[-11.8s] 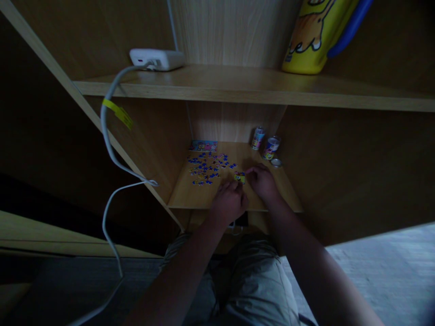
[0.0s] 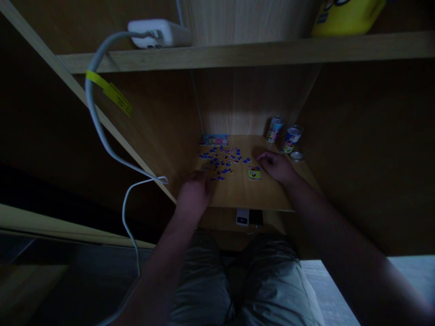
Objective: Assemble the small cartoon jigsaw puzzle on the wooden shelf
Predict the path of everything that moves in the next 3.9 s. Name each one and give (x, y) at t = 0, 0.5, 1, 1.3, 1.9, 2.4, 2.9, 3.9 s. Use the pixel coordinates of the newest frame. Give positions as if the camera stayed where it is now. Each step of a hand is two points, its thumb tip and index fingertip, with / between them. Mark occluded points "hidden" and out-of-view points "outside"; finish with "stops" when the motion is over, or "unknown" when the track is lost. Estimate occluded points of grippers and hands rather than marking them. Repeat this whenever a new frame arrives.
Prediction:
small pinkish jigsaw piece: hidden hidden hidden (212, 166) (251, 158) (253, 160) stops
left hand: (204, 182)/(208, 179) (203, 169)/(200, 175) (205, 169)/(204, 173) (211, 167)/(210, 166) (246, 165)/(250, 160) (241, 168)/(243, 165) (246, 169)/(243, 165) (244, 172)/(241, 171)
right hand: (262, 159)/(258, 161) (260, 158)/(257, 159) (260, 159)/(257, 160) (259, 160)/(255, 161) (253, 160)/(253, 162) stops

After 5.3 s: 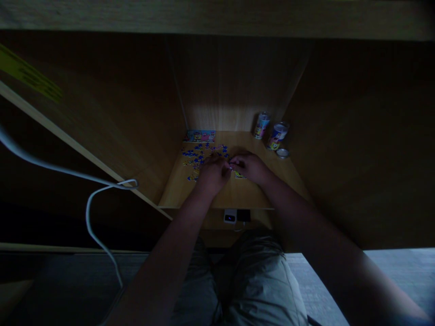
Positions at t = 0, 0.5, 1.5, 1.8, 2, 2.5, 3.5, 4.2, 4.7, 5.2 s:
right hand: (230, 166)/(230, 167) (239, 165)/(241, 168) (234, 166)/(232, 168) (232, 169)/(234, 169) (231, 168)/(234, 169) (232, 167)/(234, 170) (232, 168)/(234, 170) (234, 167)/(236, 169) (234, 171)/(234, 172) (235, 171)/(233, 173)

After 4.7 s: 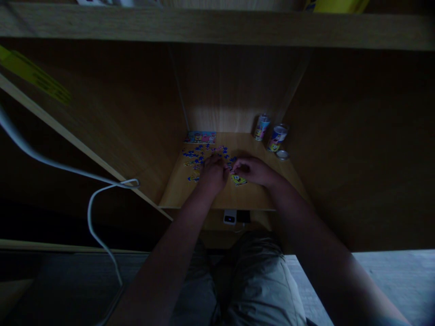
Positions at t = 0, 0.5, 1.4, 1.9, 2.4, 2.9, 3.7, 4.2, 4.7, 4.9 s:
left hand: (226, 170)/(227, 171) (226, 171)/(227, 171) (225, 167)/(228, 167) (226, 168)/(227, 167) (226, 166)/(229, 167) (226, 168)/(229, 167) (226, 171)/(234, 173) (225, 171)/(233, 174) (227, 172)/(232, 174) (234, 175)/(237, 176)
right hand: (234, 172)/(234, 173) (235, 172)/(233, 174) (233, 172)/(233, 173) (233, 173)/(233, 174) (232, 173)/(232, 174) (232, 173)/(232, 174) (233, 173)/(232, 174) (232, 173)/(232, 174) (238, 163)/(236, 166) (244, 159)/(239, 160)

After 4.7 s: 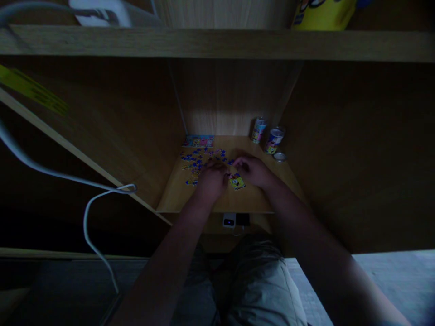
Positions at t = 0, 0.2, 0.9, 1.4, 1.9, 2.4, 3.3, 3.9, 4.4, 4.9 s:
left hand: (225, 175)/(230, 177) (232, 178)/(235, 179) (239, 179)/(236, 167) (239, 179)/(239, 172) (241, 183)/(244, 180) (221, 176)/(228, 176) (224, 208)/(220, 193) (212, 230)/(214, 204) stops
right hand: (236, 167)/(234, 169) (241, 162)/(237, 163) (244, 164)/(237, 164) (243, 164)/(236, 163) (243, 163)/(236, 162) (243, 167)/(237, 172) (245, 164)/(240, 168) (245, 163)/(241, 166) (248, 161)/(243, 163) (249, 159)/(244, 161)

